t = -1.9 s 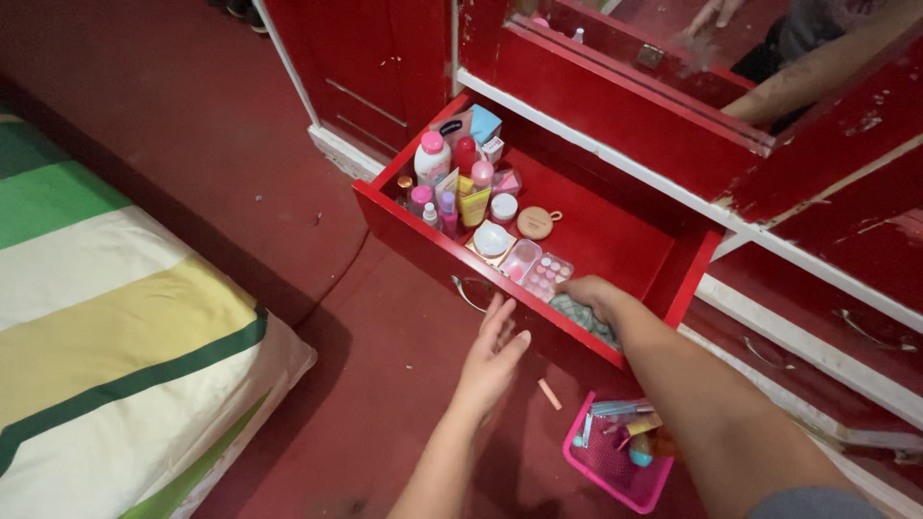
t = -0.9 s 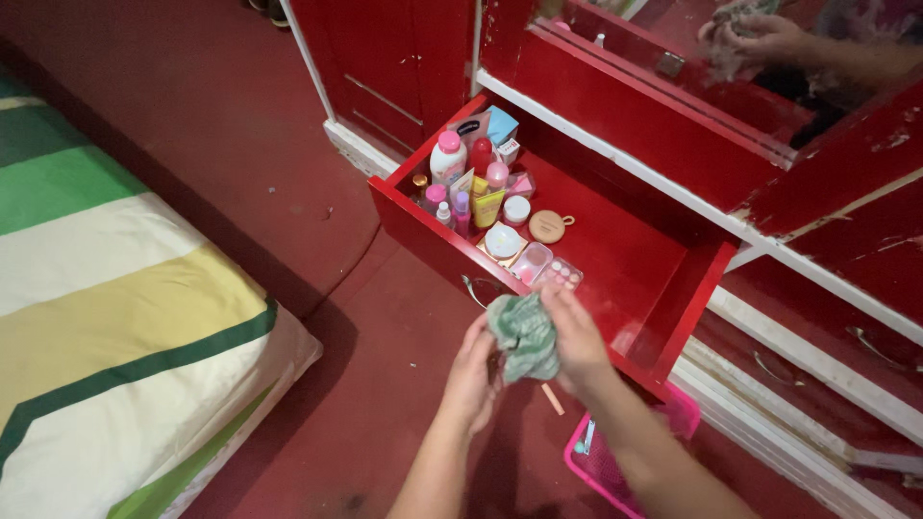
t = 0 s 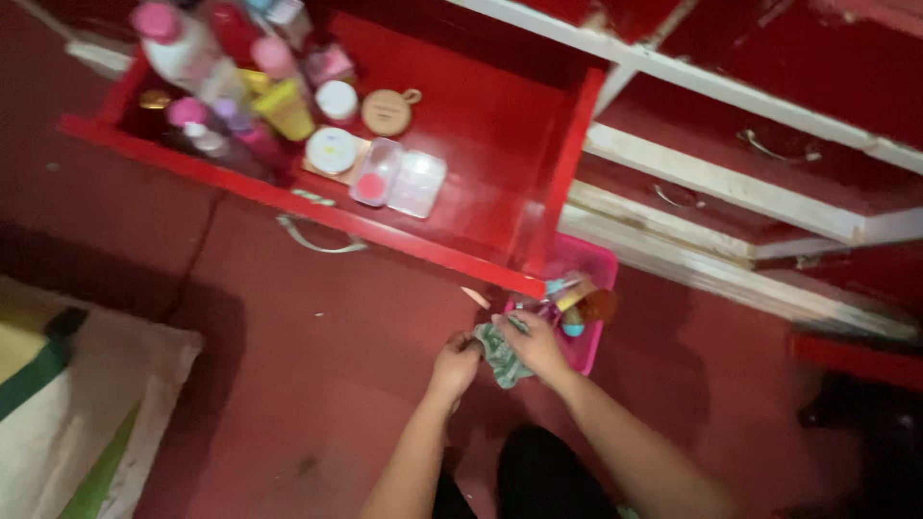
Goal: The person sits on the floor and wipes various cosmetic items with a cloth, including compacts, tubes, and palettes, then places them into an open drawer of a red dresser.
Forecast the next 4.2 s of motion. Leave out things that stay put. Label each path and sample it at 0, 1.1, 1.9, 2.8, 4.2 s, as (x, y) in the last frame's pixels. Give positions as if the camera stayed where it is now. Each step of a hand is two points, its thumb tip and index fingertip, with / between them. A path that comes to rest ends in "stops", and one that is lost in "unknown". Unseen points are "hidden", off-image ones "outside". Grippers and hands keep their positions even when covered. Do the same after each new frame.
green striped cloth: (503, 353) (532, 336) (570, 365) (392, 354) (316, 363)
yellow tube with purple cap: (570, 297) (573, 302) (595, 282) (359, 319) (218, 407)
left hand: (479, 342)/(486, 335) (509, 347)/(515, 338) (552, 333)/(544, 320) (381, 391)/(397, 358) (285, 405)/(236, 382)
right hand: (497, 321)/(496, 326) (544, 309)/(548, 304) (580, 346)/(586, 325) (362, 385)/(384, 293) (325, 301)/(276, 302)

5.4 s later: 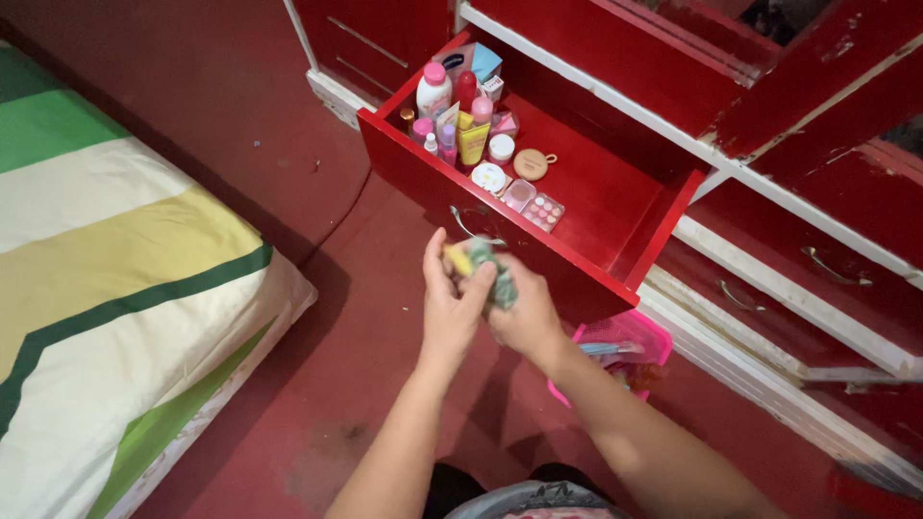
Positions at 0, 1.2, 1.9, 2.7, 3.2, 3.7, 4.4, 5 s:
green striped cloth: (493, 272) (490, 310) (521, 293) (513, 246) (472, 325) (473, 261) (488, 311) (534, 260)
yellow tube with purple cap: (460, 259) (427, 273) (448, 283) (500, 321) (458, 265) (491, 336) (478, 250) (505, 310)
left hand: (484, 265)/(446, 235) (379, 247)/(400, 240) (406, 241)/(426, 233) (482, 266)/(503, 253) (422, 231)/(457, 220) (473, 257)/(513, 246) (456, 235)/(474, 217) (495, 260)/(505, 230)
right hand: (476, 288)/(484, 270) (492, 318)/(490, 283) (552, 264)/(534, 245) (513, 228)/(517, 196) (481, 325)/(466, 292) (480, 250)/(469, 226) (490, 306)/(476, 286) (554, 217)/(550, 200)

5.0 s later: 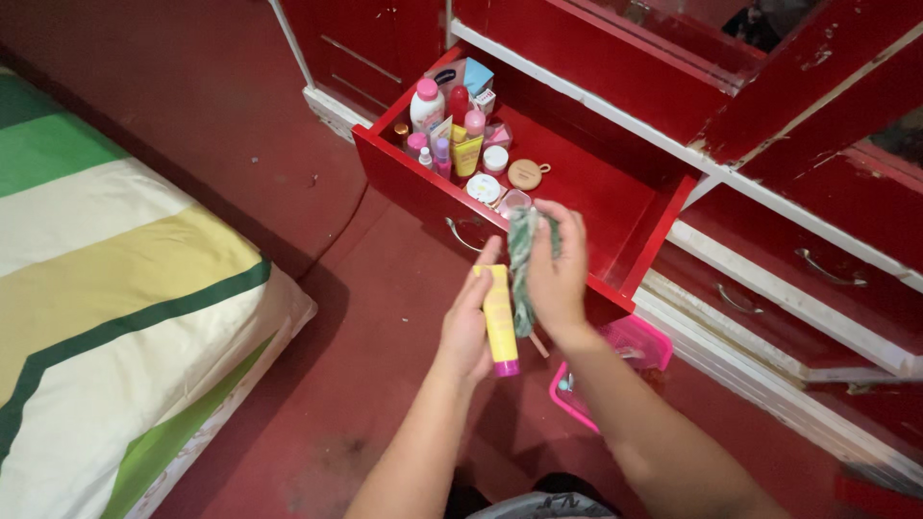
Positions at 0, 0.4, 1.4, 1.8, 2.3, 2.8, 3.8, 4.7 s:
green striped cloth: (525, 267) (573, 304) (526, 185) (505, 179) (507, 183) (615, 223) (628, 431) (656, 416)
yellow tube with purple cap: (499, 317) (500, 313) (470, 161) (457, 160) (455, 162) stops
egg-shaped clear sponge case with teal base: (621, 387) (621, 387) (621, 387) (621, 387) (621, 387) (621, 387) (633, 397) (654, 370)
left hand: (486, 268)/(496, 238) (507, 257)/(505, 259) (466, 253)/(483, 240) (466, 269)/(481, 257) (472, 255)/(485, 243) (549, 238)/(567, 224) (619, 409)/(626, 403) (632, 374)/(626, 362)
right hand: (542, 224)/(538, 208) (545, 280)/(523, 247) (493, 144)/(491, 135) (470, 148)/(469, 144) (472, 147)/(468, 140) (595, 189)/(592, 174) (628, 396)/(633, 393) (644, 392)/(662, 356)

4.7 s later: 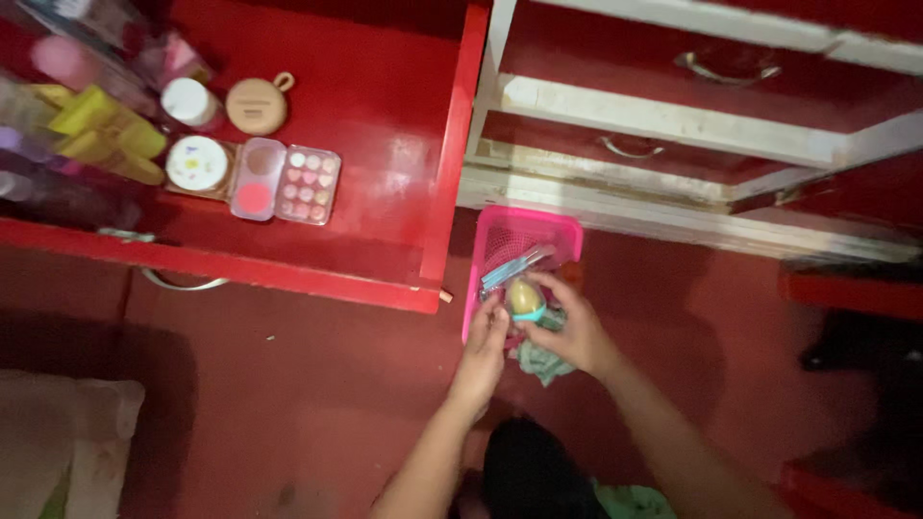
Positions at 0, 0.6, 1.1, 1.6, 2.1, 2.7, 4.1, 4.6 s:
green striped cloth: (545, 353) (498, 455) outside outside (151, 477) (127, 482) outside (203, 414)
egg-shaped clear sponge case with teal base: (525, 300) (405, 379) (319, 449) (272, 443) (219, 437) hidden hidden (185, 419)
left hand: (503, 316)/(499, 295) (376, 443)/(364, 358) (267, 502)/(295, 421) (149, 497)/(160, 437) (120, 495)/(170, 421) (131, 476)/(166, 397) (138, 453)/(155, 391) (80, 475)/(122, 417)
right hand: (524, 330)/(530, 276) (611, 426)/(582, 326) (231, 489)/(197, 437) outside (137, 424)/(120, 407) (109, 446)/(107, 396) outside (220, 414)/(200, 365)

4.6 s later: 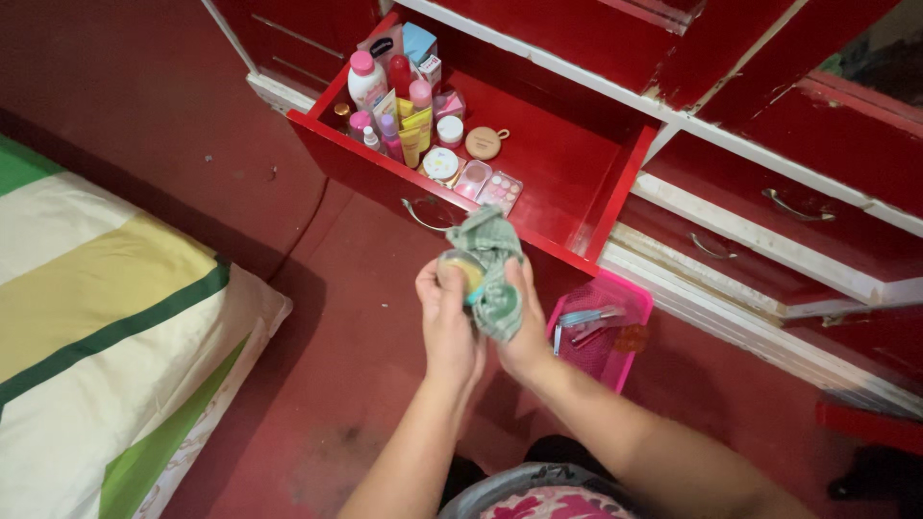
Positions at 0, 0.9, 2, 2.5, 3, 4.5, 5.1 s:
green striped cloth: (493, 268) (497, 265) (472, 290) (482, 278) (480, 260) (543, 179) (545, 171)
egg-shaped clear sponge case with teal base: (463, 275) (464, 278) hidden (458, 272) hidden (516, 154) (507, 155)
left hand: (444, 267)/(449, 256) (433, 268)/(461, 242) (466, 279)/(471, 255) (424, 272)/(460, 254) (426, 253)/(461, 242) (444, 273)/(453, 269) (467, 259)/(475, 254)
right hand: (515, 265)/(494, 246) (519, 258)/(492, 239) (472, 290)/(472, 255) (499, 275)/(496, 247) (485, 256)/(482, 228) (511, 162)/(517, 137) (519, 157)/(533, 117)

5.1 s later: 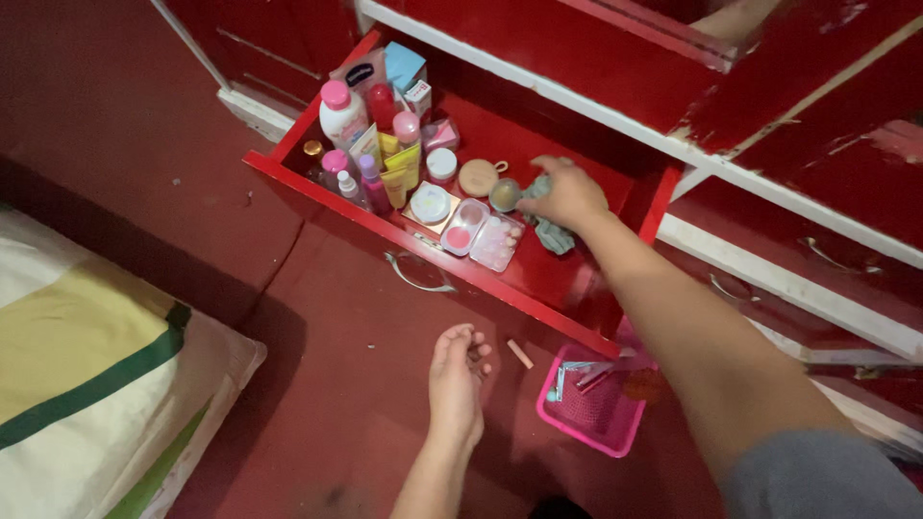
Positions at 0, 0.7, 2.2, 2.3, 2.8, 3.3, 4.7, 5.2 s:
green striped cloth: (549, 223) (645, 366) (518, 433) (514, 445) (511, 421) (507, 394) (532, 442) (583, 372)
slim peach lipstick tube: (519, 353) (519, 353) (510, 367) (489, 372) (444, 402) (477, 436) (495, 375) (497, 376)
left hand: (462, 335)/(471, 327) (573, 393)/(585, 389) (505, 383)/(506, 371) (497, 385)/(499, 370) (437, 412)/(457, 398) (466, 441)/(477, 428) (487, 384)/(485, 351) (472, 356)/(481, 325)
right hand: (520, 208)/(536, 161) (669, 342)/(667, 337) (515, 415)/(510, 378) (507, 429)/(496, 388) (548, 406)/(525, 371) (544, 344)/(507, 343) (513, 413)/(508, 367) (601, 323)/(587, 319)

